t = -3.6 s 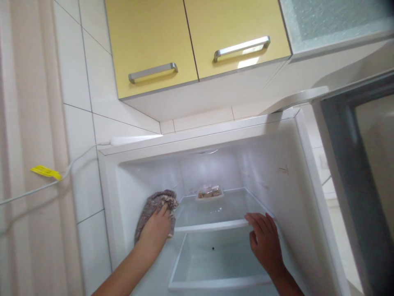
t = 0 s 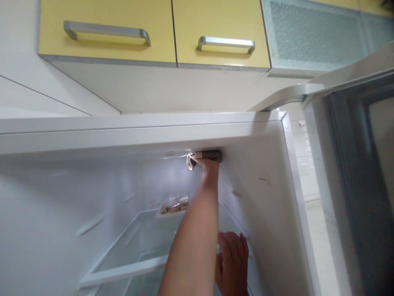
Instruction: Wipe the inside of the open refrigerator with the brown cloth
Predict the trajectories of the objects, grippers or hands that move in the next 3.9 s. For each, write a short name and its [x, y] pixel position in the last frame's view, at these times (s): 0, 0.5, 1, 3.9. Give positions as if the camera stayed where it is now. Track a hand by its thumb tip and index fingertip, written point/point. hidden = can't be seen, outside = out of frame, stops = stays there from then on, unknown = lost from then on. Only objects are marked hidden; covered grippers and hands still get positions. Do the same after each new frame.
brown cloth: hidden [159, 164] [118, 167] [202, 160]
right hand: [225, 254]/[216, 239] [225, 255]/[215, 241] [227, 258]/[215, 241] [213, 148]/[206, 141]

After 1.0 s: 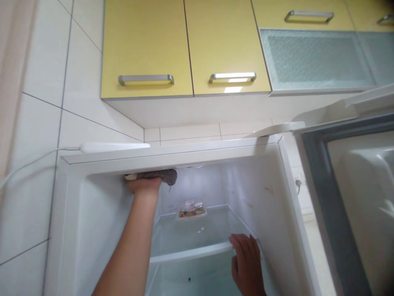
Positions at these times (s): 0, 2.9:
brown cloth: [152, 176] [214, 169]
left hand: [127, 171]/[142, 157] [161, 267]/[162, 252]
right hand: [240, 256]/[229, 240] [224, 159]/[218, 153]

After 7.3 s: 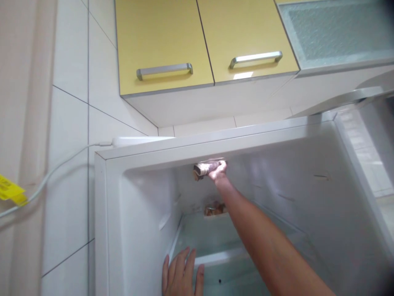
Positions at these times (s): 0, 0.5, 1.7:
brown cloth: [208, 169] [244, 162] [149, 187]
right hand: [218, 157]/[214, 157] [260, 152]/[256, 148] [157, 167]/[159, 166]

